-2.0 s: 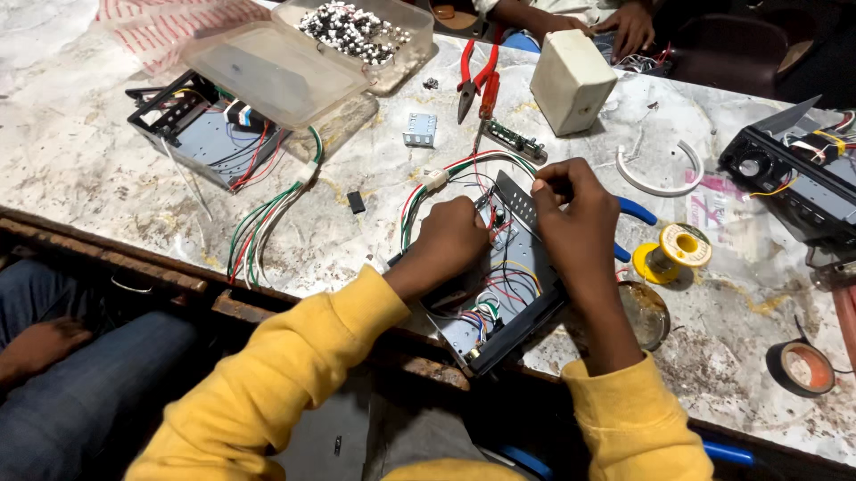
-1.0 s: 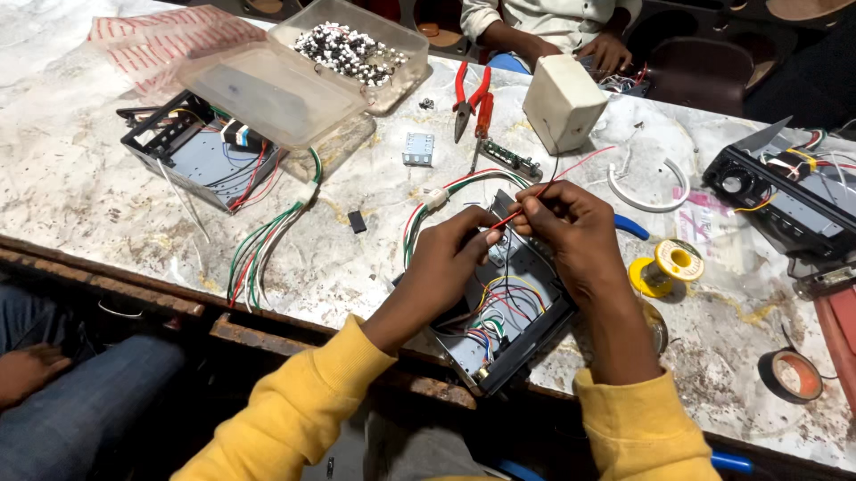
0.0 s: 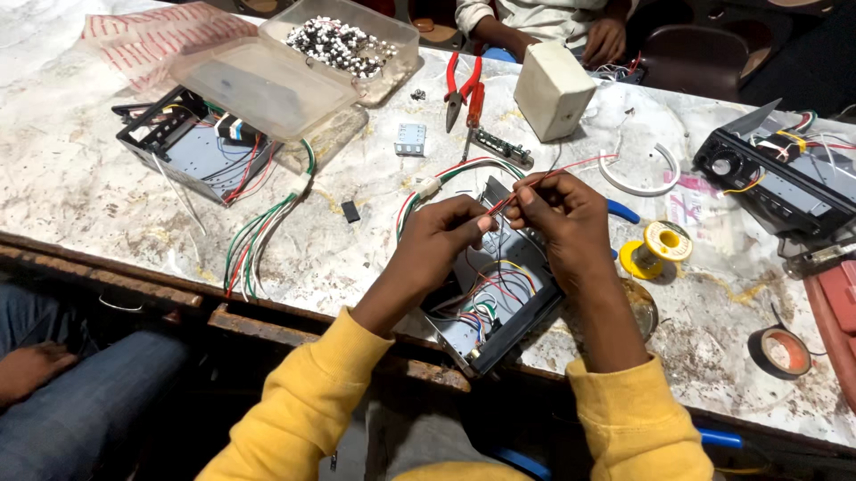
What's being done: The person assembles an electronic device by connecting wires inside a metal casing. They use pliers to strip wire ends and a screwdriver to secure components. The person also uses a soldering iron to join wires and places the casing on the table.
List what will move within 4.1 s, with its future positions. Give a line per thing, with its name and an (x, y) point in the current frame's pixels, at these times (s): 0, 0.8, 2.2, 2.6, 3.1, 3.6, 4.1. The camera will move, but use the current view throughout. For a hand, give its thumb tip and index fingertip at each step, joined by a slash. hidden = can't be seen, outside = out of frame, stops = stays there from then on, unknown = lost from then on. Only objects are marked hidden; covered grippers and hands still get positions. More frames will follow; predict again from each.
blue-handled wire stripper: (618, 212) (598, 182) (482, 184) (474, 183) (462, 184) (503, 162) (508, 174)
thin red and black wires: (500, 206) (456, 182) (453, 178) (453, 171) (441, 175) (440, 172) (437, 182)
left hand: (490, 222)/(489, 230) (451, 194)/(467, 194) (451, 189)/(463, 180) (460, 185)/(462, 176) (450, 183)/(455, 177) stops
right hand: (522, 190)/(518, 185) (581, 206)/(606, 168) (507, 217)/(482, 166) (482, 205)/(474, 167) (473, 203)/(479, 175) (474, 172)/(477, 164) (483, 182)/(491, 174)

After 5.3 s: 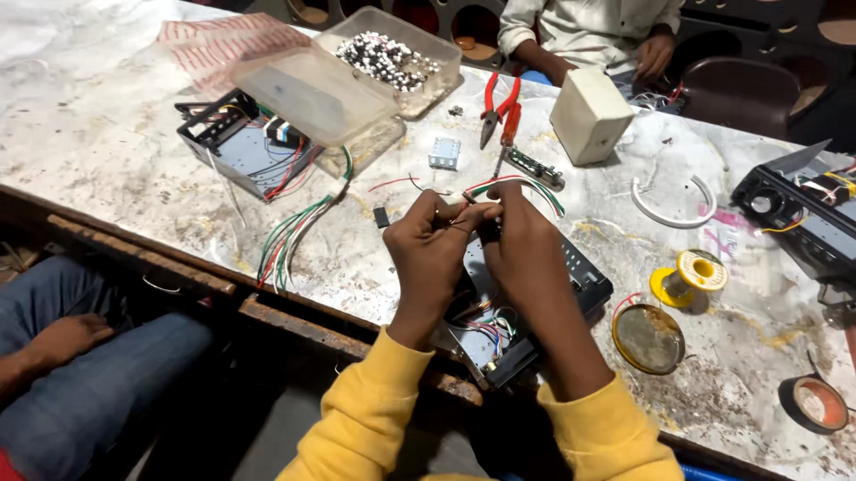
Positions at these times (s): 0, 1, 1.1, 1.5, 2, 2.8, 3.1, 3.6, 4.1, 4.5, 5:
blue-handled wire stripper: (492, 216) (472, 198) (473, 197) (475, 202) (470, 203) (470, 208) (472, 218) (465, 222) (470, 161) (472, 196) (452, 192)
thin red and black wires: (461, 208) (440, 182) (443, 182) (446, 191) (442, 193) (448, 196) (442, 206) (438, 210) (415, 206) (418, 194) (431, 200)
left hand: (478, 205)/(468, 223) (440, 187)/(447, 184) (443, 190)/(447, 184) (451, 192)/(451, 187) (449, 194)/(451, 190) (467, 203)/(450, 195) (468, 201)/(450, 211) (457, 198)/(435, 229) (446, 200)/(406, 196) (419, 200)/(416, 195) (439, 203)/(434, 190)
right hand: (485, 223)/(495, 190) (482, 214)/(466, 176) (483, 216)/(467, 177) (482, 213)/(468, 175) (471, 216)/(470, 191) (473, 216)/(479, 204) (474, 223)/(473, 203) (469, 226)/(474, 212) (470, 177)/(466, 122) (478, 202)/(464, 165) (472, 220)/(454, 177)

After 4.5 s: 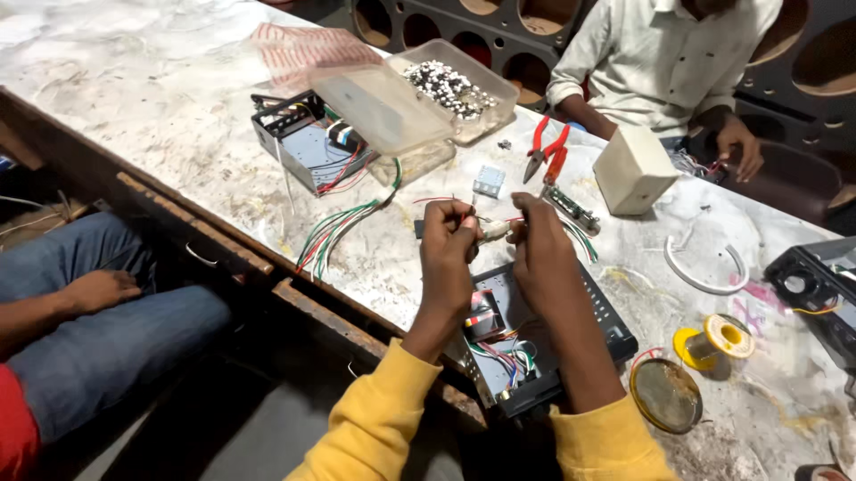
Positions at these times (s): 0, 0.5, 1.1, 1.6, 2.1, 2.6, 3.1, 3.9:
blue-handled wire stripper: (518, 230) (502, 221) (506, 231) (524, 232) (544, 233) (511, 238) (509, 243) (527, 250)
thin red and black wires: (469, 218) (481, 225) (479, 225) (488, 242) (480, 232) (475, 226) (486, 237) (487, 244)
left hand: (469, 224)/(467, 219) (488, 229)/(485, 216) (492, 229)/(487, 216) (515, 232)/(479, 249) (480, 228)/(490, 223) (485, 229)/(466, 202) (482, 226)/(472, 212) (520, 231)/(480, 258)
right hand: (522, 237)/(517, 200) (514, 251)/(506, 208) (507, 247)/(517, 234) (512, 242)/(518, 225) (518, 229)/(532, 228) (516, 258)/(513, 225) (511, 259)/(517, 239) (522, 242)/(532, 231)

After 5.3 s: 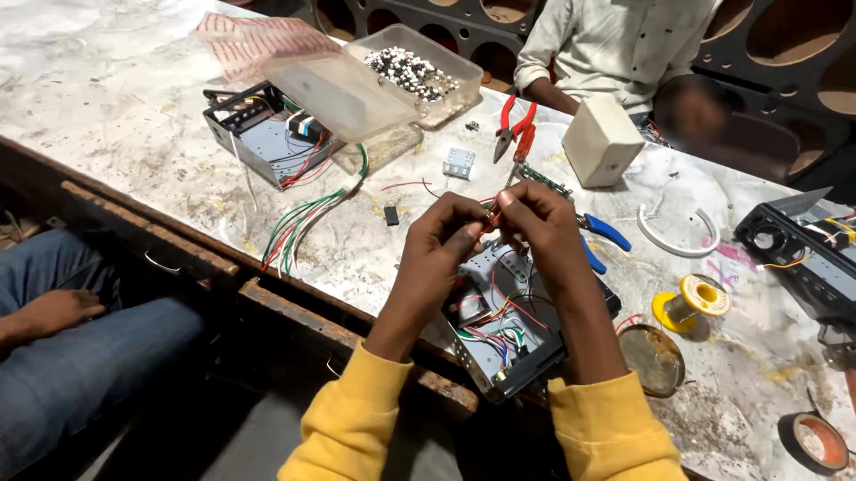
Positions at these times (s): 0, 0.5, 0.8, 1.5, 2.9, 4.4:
thin red and black wires: (491, 215) (484, 208) (476, 205) (470, 205) (498, 229) (512, 245)
left hand: (479, 227)/(482, 219) (481, 230)/(475, 214) (470, 215)/(467, 208) (472, 220)/(466, 208) (491, 234)/(492, 220) (468, 253)/(483, 253)
right hand: (505, 199)/(499, 212) (505, 206)/(502, 203) (489, 218)/(489, 210) (497, 213)/(486, 198) (515, 251)/(514, 229) (538, 255)/(528, 267)

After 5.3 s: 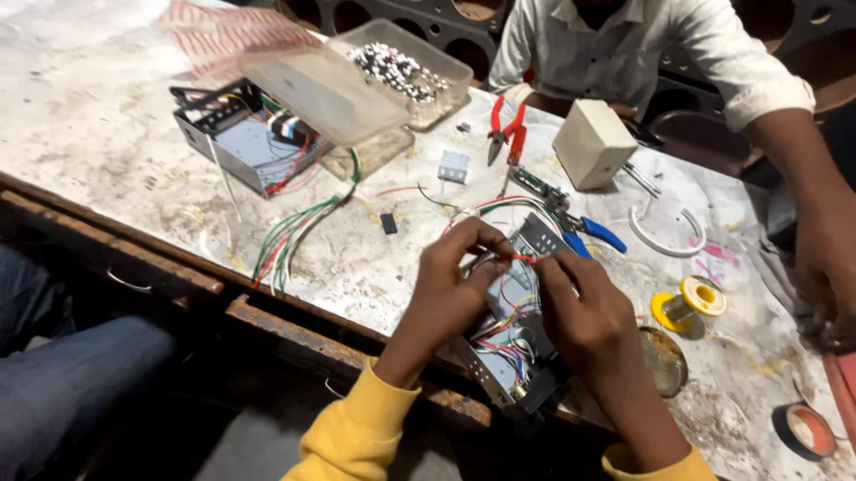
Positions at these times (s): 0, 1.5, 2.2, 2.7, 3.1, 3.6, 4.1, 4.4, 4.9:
thin red and black wires: (522, 258) (533, 275) (531, 276) (504, 249) (468, 244) (465, 241) (498, 237) (516, 248) (512, 251)
left hand: (500, 265)/(504, 250) (522, 276)/(523, 261) (524, 281)/(522, 266) (487, 251)/(499, 248) (445, 228)/(466, 233) (431, 222)/(456, 234) (451, 224)/(483, 243) (495, 254)/(513, 236) (502, 258)/(512, 245)
right hand: (552, 281)/(543, 257) (561, 273)/(554, 275) (548, 299)/(559, 277) (537, 238)/(516, 241) (462, 224)/(447, 229) (509, 217)/(496, 210) (538, 234)/(536, 230) (538, 255)/(534, 251) (537, 275)/(528, 244)

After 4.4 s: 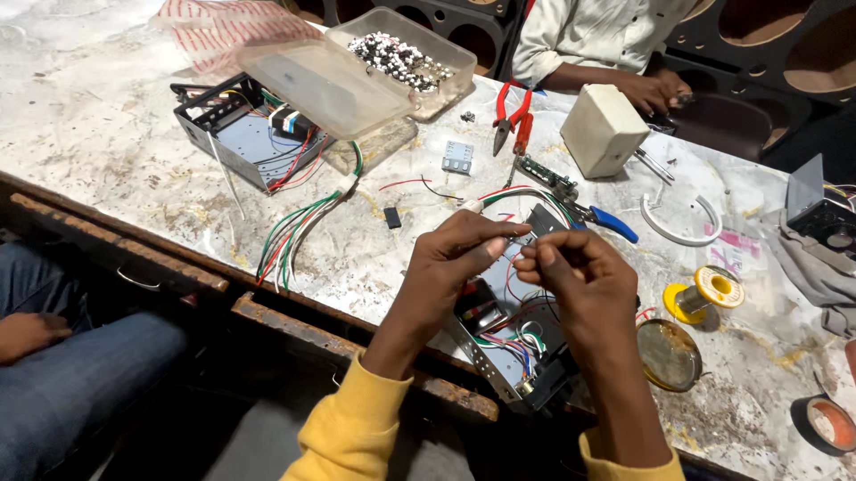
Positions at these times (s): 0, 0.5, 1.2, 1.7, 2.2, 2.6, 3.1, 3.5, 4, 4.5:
left hand: (499, 248)/(518, 228) (507, 252)/(517, 238) (500, 247)/(510, 245) (490, 266)/(496, 259) (499, 266)/(517, 255) (489, 260)/(509, 235) (491, 261)/(512, 242) (494, 258)/(511, 241) (494, 255)/(507, 235) (498, 261)/(510, 244)
right hand: (545, 248)/(541, 243) (544, 269)/(533, 238) (525, 263)/(534, 243) (526, 272)/(543, 257) (530, 251)/(547, 244) (528, 267)/(535, 242) (535, 273)/(525, 248) (523, 262)/(526, 259) (516, 271)/(532, 248) (529, 250)/(525, 253)

